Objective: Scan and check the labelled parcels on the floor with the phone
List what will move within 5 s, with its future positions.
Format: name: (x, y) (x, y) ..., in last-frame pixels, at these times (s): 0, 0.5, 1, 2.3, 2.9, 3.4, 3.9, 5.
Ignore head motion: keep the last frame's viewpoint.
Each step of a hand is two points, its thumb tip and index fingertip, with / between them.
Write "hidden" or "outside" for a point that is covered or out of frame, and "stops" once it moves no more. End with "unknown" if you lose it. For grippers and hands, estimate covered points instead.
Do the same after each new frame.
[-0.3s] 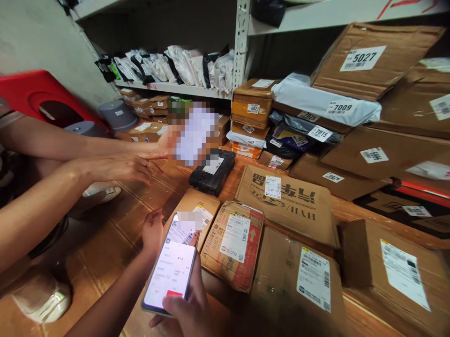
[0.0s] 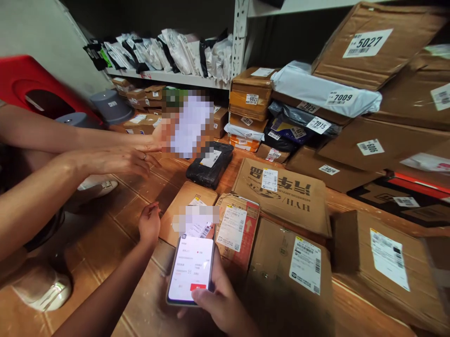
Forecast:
smartphone with scanning app: (193, 259) (203, 264) (233, 248) (228, 250) (229, 252) (228, 249) (232, 249) (245, 248)
left hand: (157, 206)/(158, 204) (157, 207)/(159, 204) (157, 207)/(159, 205) (166, 205)/(166, 201) (187, 221)/(187, 215) (188, 222)/(187, 215) (188, 222)/(188, 216) (212, 258)/(219, 255)
right hand: (190, 295)/(205, 240) (201, 296)/(212, 243) (231, 271)/(244, 231) (226, 279)/(241, 234) (228, 279)/(240, 235) (229, 282)/(237, 231) (234, 281)/(239, 232) (246, 278)/(254, 230)

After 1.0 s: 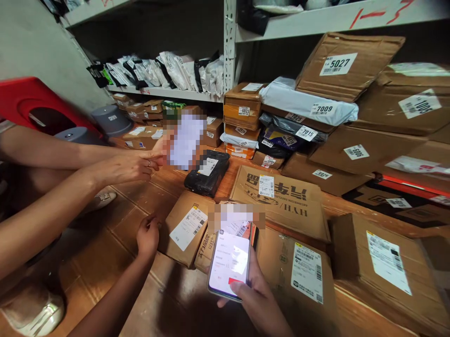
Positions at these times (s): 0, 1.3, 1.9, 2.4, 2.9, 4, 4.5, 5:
smartphone with scanning app: (231, 256) (226, 259) (228, 261) (226, 257) (230, 258) (243, 256) stops
left hand: (156, 218)/(157, 215) (164, 215)/(164, 211) (186, 231)/(186, 225) (186, 232)/(185, 225) (187, 231)/(187, 226) (211, 268)/(218, 265) (211, 267)/(218, 266) (208, 258)/(213, 253)
right hand: (230, 281)/(242, 239) (224, 289)/(239, 242) (227, 289)/(238, 243) (228, 292)/(235, 239) (232, 290)/(237, 240) (244, 287)/(252, 238) stops

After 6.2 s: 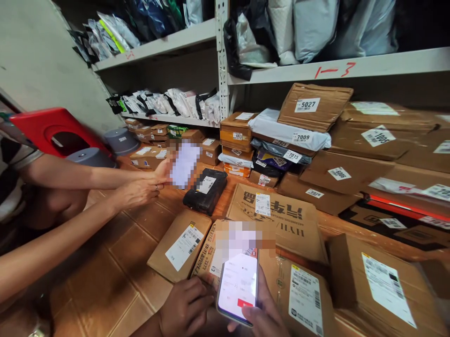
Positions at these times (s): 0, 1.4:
smartphone with scanning app: (239, 279) (221, 288)
left hand: (207, 307)/(216, 303) (209, 242)/(213, 262)
right hand: (240, 304)/(254, 267) (234, 287)/(226, 266)

